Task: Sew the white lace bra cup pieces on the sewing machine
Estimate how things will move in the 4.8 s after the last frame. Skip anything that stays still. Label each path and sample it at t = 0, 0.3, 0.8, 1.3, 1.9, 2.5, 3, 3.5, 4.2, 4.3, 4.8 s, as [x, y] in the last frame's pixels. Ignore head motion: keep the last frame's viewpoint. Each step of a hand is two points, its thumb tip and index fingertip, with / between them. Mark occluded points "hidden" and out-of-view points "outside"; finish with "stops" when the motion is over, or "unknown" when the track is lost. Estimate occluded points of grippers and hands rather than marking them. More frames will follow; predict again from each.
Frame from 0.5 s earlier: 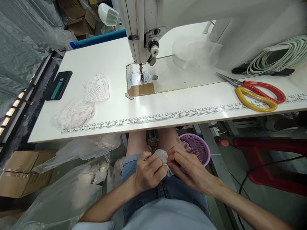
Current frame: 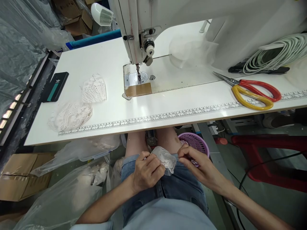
white lace bra cup piece: [165, 160] [165, 162] [166, 160] [166, 158] [170, 164] [168, 167] [161, 162] [164, 155] [176, 158] [181, 156] [162, 101]
left hand: [162, 164]/[163, 169] [164, 165]/[165, 170] [162, 162]/[166, 165] [165, 161]/[169, 158] [165, 163]/[165, 166] [165, 160]/[162, 166] [168, 155]/[161, 163] [167, 150]/[162, 156] [168, 157]/[163, 157] [168, 147]/[163, 149] [137, 95]/[145, 95]
right hand: [180, 158]/[179, 160] [172, 161]/[173, 167] [181, 159]/[183, 168] [173, 160]/[176, 167] [199, 150]/[202, 154] [174, 158]/[175, 166] [170, 159]/[167, 152] [185, 171]/[184, 175] [181, 161]/[186, 161] [185, 145]/[190, 146] [156, 86]/[154, 89]

